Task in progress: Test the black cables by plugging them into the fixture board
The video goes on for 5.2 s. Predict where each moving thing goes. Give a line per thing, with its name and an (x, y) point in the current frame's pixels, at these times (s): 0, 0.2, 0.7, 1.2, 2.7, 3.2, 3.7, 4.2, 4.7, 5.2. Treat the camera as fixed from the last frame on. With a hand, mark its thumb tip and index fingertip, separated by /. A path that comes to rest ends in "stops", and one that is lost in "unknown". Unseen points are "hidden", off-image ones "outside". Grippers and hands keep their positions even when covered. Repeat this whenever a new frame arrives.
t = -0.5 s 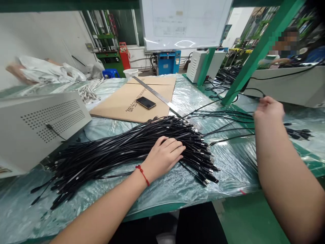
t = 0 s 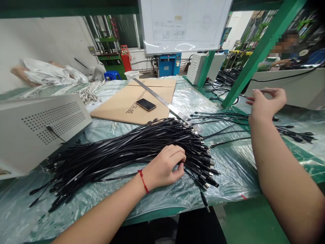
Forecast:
black cable: (126, 176) (125, 177) (118, 178) (115, 177) stops
small metal clippers: (257, 94) (221, 98) (184, 126) (180, 147) (183, 141) (184, 141) (184, 136) (176, 135) (183, 146) (179, 151)
left hand: (180, 164)/(185, 165) (179, 160)/(184, 163) (178, 153)/(176, 151) (169, 149)/(171, 151) (171, 150)/(171, 152) (172, 150)/(171, 147) (170, 150)/(173, 148) (166, 151)/(172, 147) (170, 152)/(169, 148) (169, 151)/(169, 150)
right hand: (254, 86)/(265, 93) (214, 97)/(219, 97) (177, 134)/(179, 128) (176, 150)/(174, 145) (178, 146)/(178, 140) (178, 145)/(179, 137) (177, 143)/(180, 135) (174, 141)/(175, 137) (176, 151)/(178, 144) (174, 153)/(171, 149)

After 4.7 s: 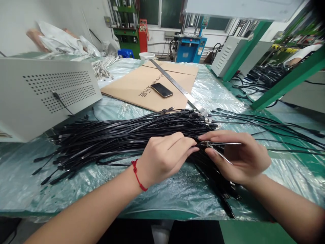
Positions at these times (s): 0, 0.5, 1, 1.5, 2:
small metal clippers: (217, 146) (211, 151) (212, 133) (216, 143) (211, 151)
right hand: (203, 150)/(212, 142) (199, 152)/(201, 148) (201, 138)/(207, 131) (202, 147)/(210, 139) (200, 153)/(202, 147)

